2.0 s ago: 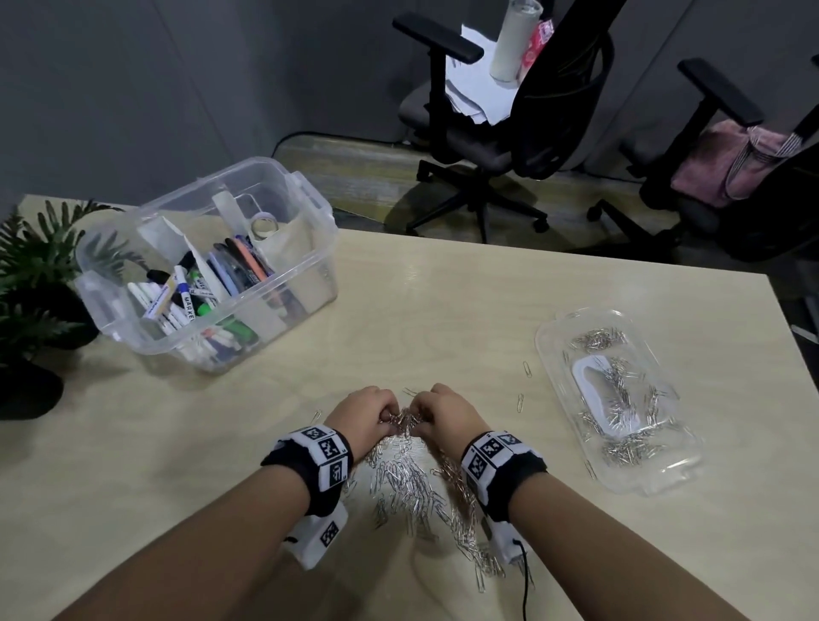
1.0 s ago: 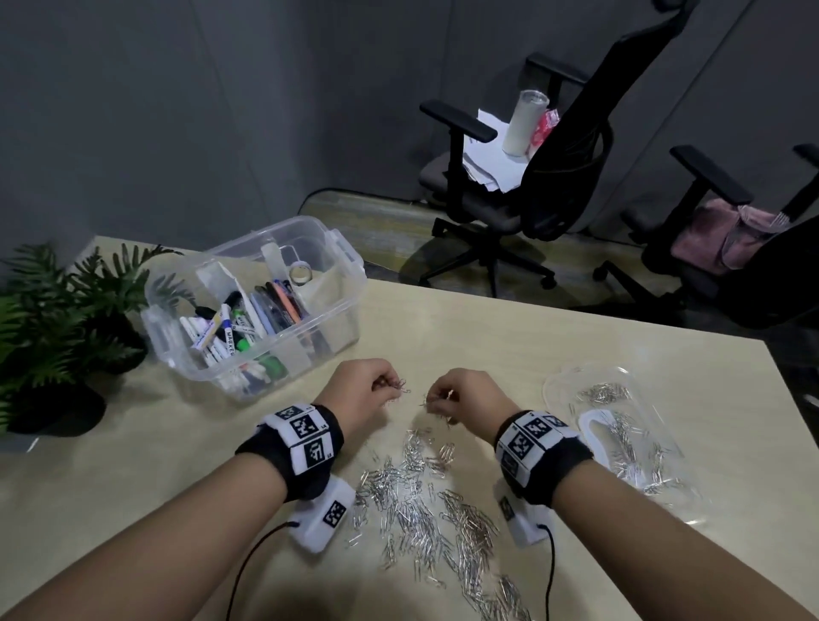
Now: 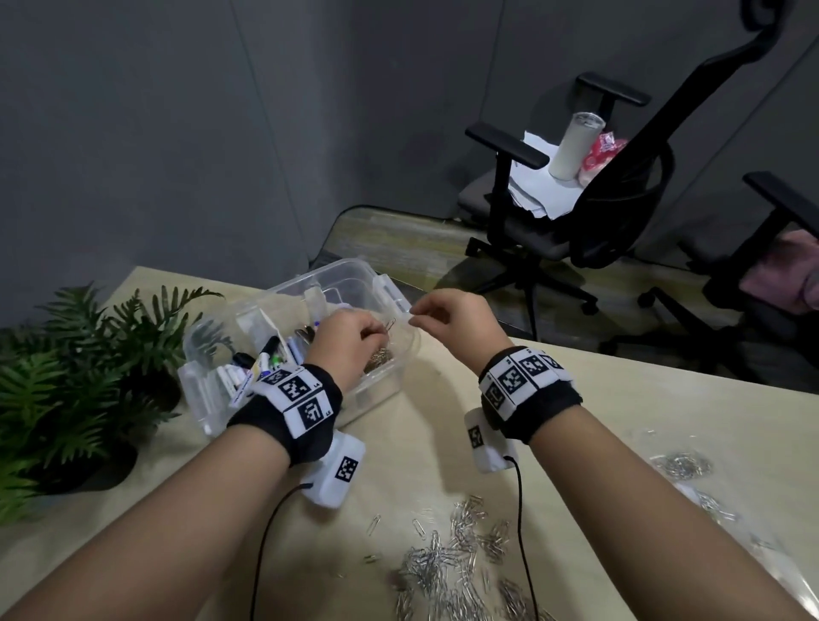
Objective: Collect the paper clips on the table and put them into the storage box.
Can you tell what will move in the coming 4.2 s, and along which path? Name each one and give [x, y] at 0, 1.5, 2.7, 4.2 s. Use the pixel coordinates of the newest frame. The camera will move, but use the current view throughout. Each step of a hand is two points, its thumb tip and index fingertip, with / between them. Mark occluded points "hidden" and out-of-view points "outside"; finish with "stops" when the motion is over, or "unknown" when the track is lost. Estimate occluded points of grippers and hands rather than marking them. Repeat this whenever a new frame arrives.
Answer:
pile of silver paper clips: [454, 563] [454, 563] [455, 595] [474, 601]
small bunch of paper clips: hidden hidden [454, 543] [395, 361]
left hand: [384, 333]/[384, 330] [445, 502]/[432, 464] [445, 564]/[446, 529] [387, 381]/[388, 375]
right hand: [410, 320]/[412, 316] [452, 441]/[464, 390] [461, 566]/[461, 519] [387, 344]/[393, 334]

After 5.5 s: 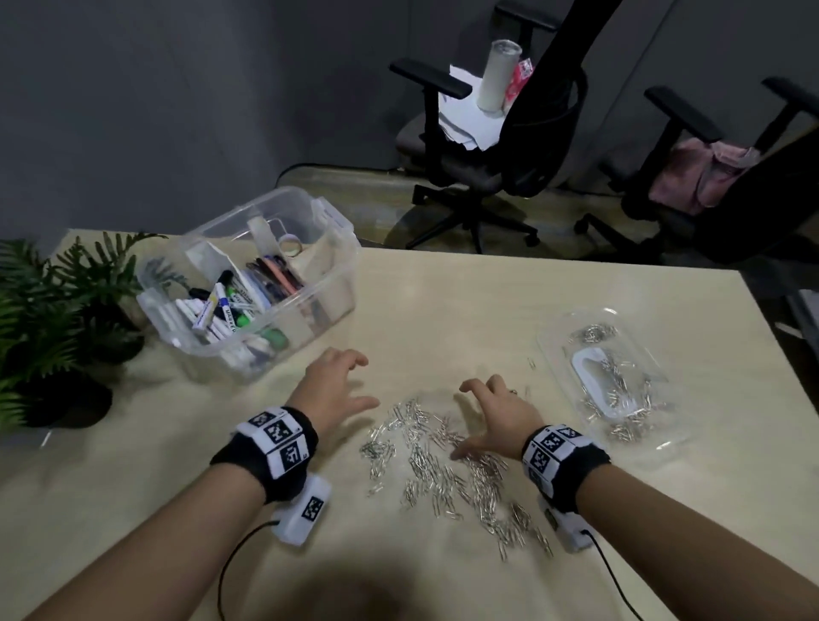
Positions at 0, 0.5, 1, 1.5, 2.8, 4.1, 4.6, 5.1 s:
pile of silver paper clips: [439, 467] [444, 463] [444, 463] [437, 457] [436, 454] stops
small bunch of paper clips: hidden hidden hidden hidden hidden [396, 384] [309, 259] [321, 253]
small bunch of paper clips: hidden hidden hidden hidden hidden [437, 374] [324, 234] hidden
left hand: [380, 397]/[367, 359] [406, 489]/[387, 448] [434, 487]/[410, 434] [423, 449]/[401, 414] [410, 464]/[378, 413] [390, 381]/[397, 377] [306, 263]/[308, 254] [318, 249]/[323, 241]
right hand: [450, 455]/[461, 386] [538, 566]/[534, 506] [495, 521]/[515, 482] [484, 484]/[503, 458] [480, 469]/[484, 408] [437, 381]/[439, 378] [326, 237]/[330, 232] [350, 241]/[341, 229]

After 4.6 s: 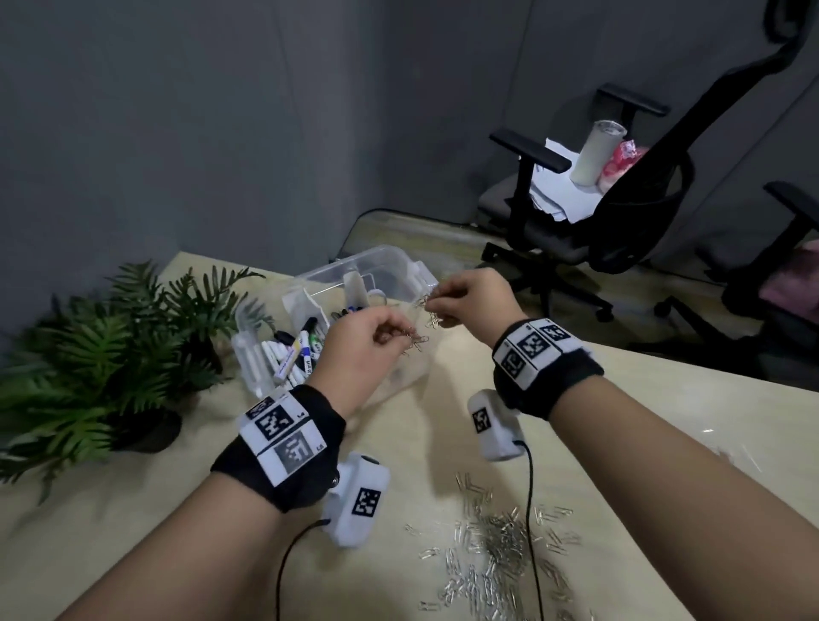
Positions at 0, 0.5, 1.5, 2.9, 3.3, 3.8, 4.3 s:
pile of silver paper clips: [496, 557] [496, 557] [496, 557] [524, 562] [521, 551] [516, 538] [516, 556]
left hand: [410, 340]/[416, 333] [417, 320]/[424, 314] [440, 602]/[419, 508] outside/[520, 540] [535, 581]/[503, 497] [514, 559]/[508, 504] [508, 528]/[507, 521]
right hand: [430, 310]/[435, 307] [450, 316]/[442, 302] outside/[578, 596] outside/[612, 611] [561, 612]/[583, 554] [537, 576]/[537, 502] [537, 530]/[534, 524]

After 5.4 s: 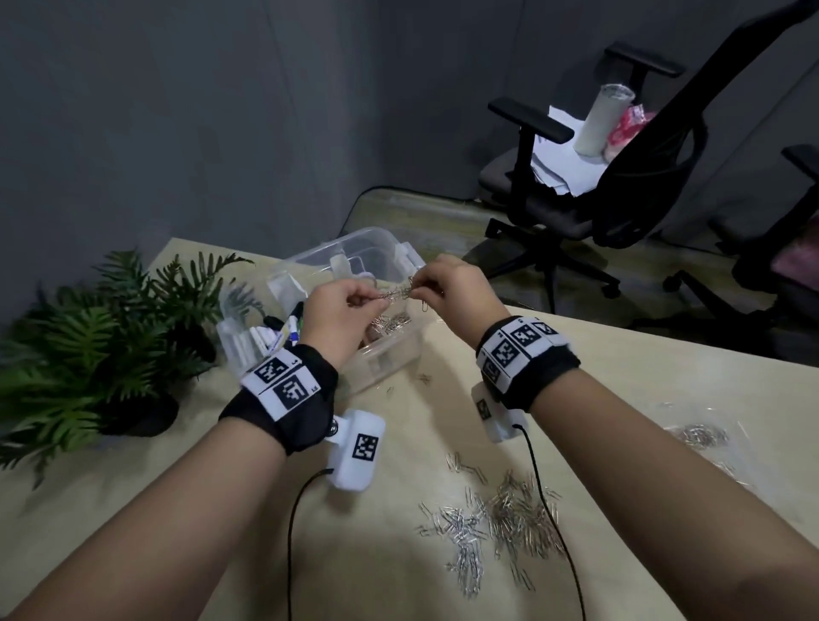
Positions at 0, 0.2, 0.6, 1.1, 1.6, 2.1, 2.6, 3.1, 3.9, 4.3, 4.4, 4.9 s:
pile of silver paper clips: [493, 522] [493, 522] [493, 522] [493, 522] [493, 522] [493, 522] [493, 522] [476, 529] [496, 531] [488, 516] [491, 512] [492, 525]
left hand: [386, 301]/[381, 296] [385, 294]/[380, 289] [412, 302]/[412, 298] [461, 351]/[450, 339] [429, 417]/[393, 381] [433, 427]/[416, 389] [425, 458]/[419, 411] [456, 492]/[453, 440] [472, 582]/[447, 471] [478, 543]/[471, 476] [476, 527]/[479, 480] [481, 498]/[478, 489]
right hand: [412, 293]/[414, 289] [409, 295]/[409, 287] [465, 287]/[462, 286] [473, 348]/[482, 335] [439, 358]/[452, 316] [428, 380]/[428, 339] [437, 426]/[422, 385] [497, 504]/[482, 459] [543, 599]/[547, 496] [508, 547]/[503, 473] [506, 540]/[498, 479] [506, 519]/[510, 508]

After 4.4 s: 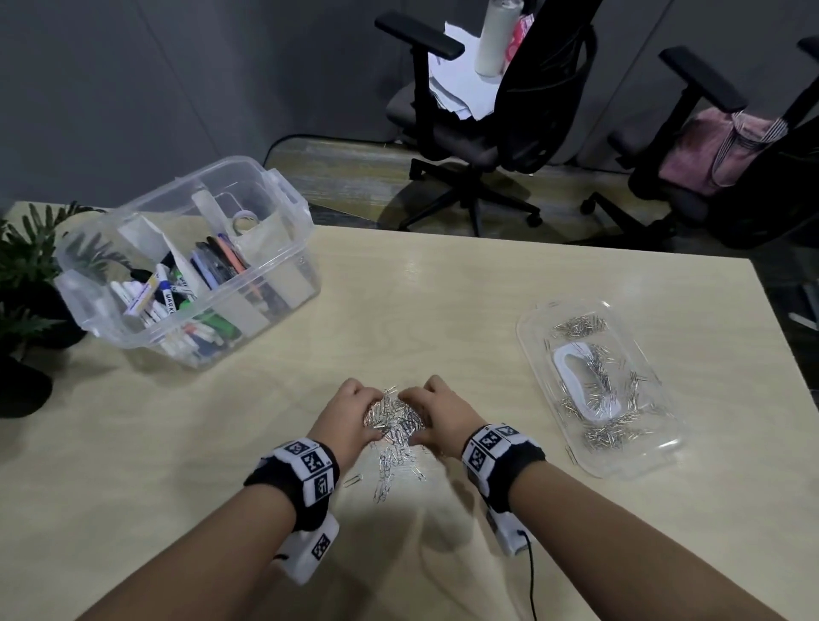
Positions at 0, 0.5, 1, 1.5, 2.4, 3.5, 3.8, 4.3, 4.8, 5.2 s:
pile of silver paper clips: [394, 423] [397, 435] [392, 435] [392, 435] [392, 435] [400, 435] [405, 435] [399, 432] [400, 437] [396, 442]
small bunch of paper clips: hidden hidden [368, 384] [238, 252] hidden hidden hidden hidden hidden hidden
small bunch of paper clips: hidden hidden [404, 394] [259, 229] hidden hidden hidden hidden hidden hidden
left hand: [381, 439]/[383, 397] [385, 412]/[382, 405] [366, 392]/[368, 390] [241, 267]/[240, 262] [286, 238]/[281, 219] [399, 464]/[387, 388] [395, 466]/[385, 396] [401, 449]/[390, 401] [389, 418]/[389, 413] [383, 408]/[380, 404]
right hand: [409, 444]/[402, 393] [409, 426]/[414, 417] [406, 402]/[407, 403] [254, 229]/[262, 227] [365, 291]/[369, 288] [417, 413]/[414, 371] [403, 342]/[410, 299] [411, 457]/[402, 389] [409, 422]/[408, 412] [403, 413]/[406, 409]

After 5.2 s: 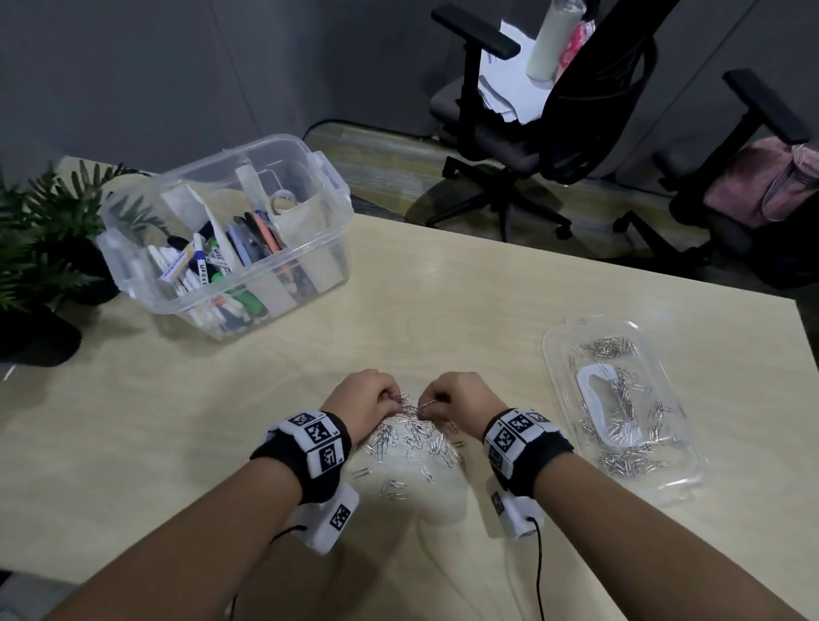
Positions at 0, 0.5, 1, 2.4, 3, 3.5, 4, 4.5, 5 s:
small bunch of paper clips: [402, 403] [347, 271] hidden hidden hidden hidden hidden hidden hidden
small bunch of paper clips: [421, 407] [396, 332] [328, 206] hidden hidden hidden hidden hidden hidden
left hand: [400, 405]/[398, 401] [342, 276]/[343, 271] [290, 222]/[295, 215] [373, 438]/[377, 392] [386, 451]/[380, 407] [405, 462]/[391, 387] [404, 450]/[406, 400] [404, 424]/[407, 412] [396, 389]/[399, 387]
right hand: [420, 413]/[423, 410] [394, 339]/[397, 331] [321, 204]/[327, 201] [420, 466]/[437, 411] [418, 461]/[438, 404] [431, 456]/[449, 405] [428, 442]/[432, 408] [417, 424]/[423, 415] [418, 408]/[431, 412]

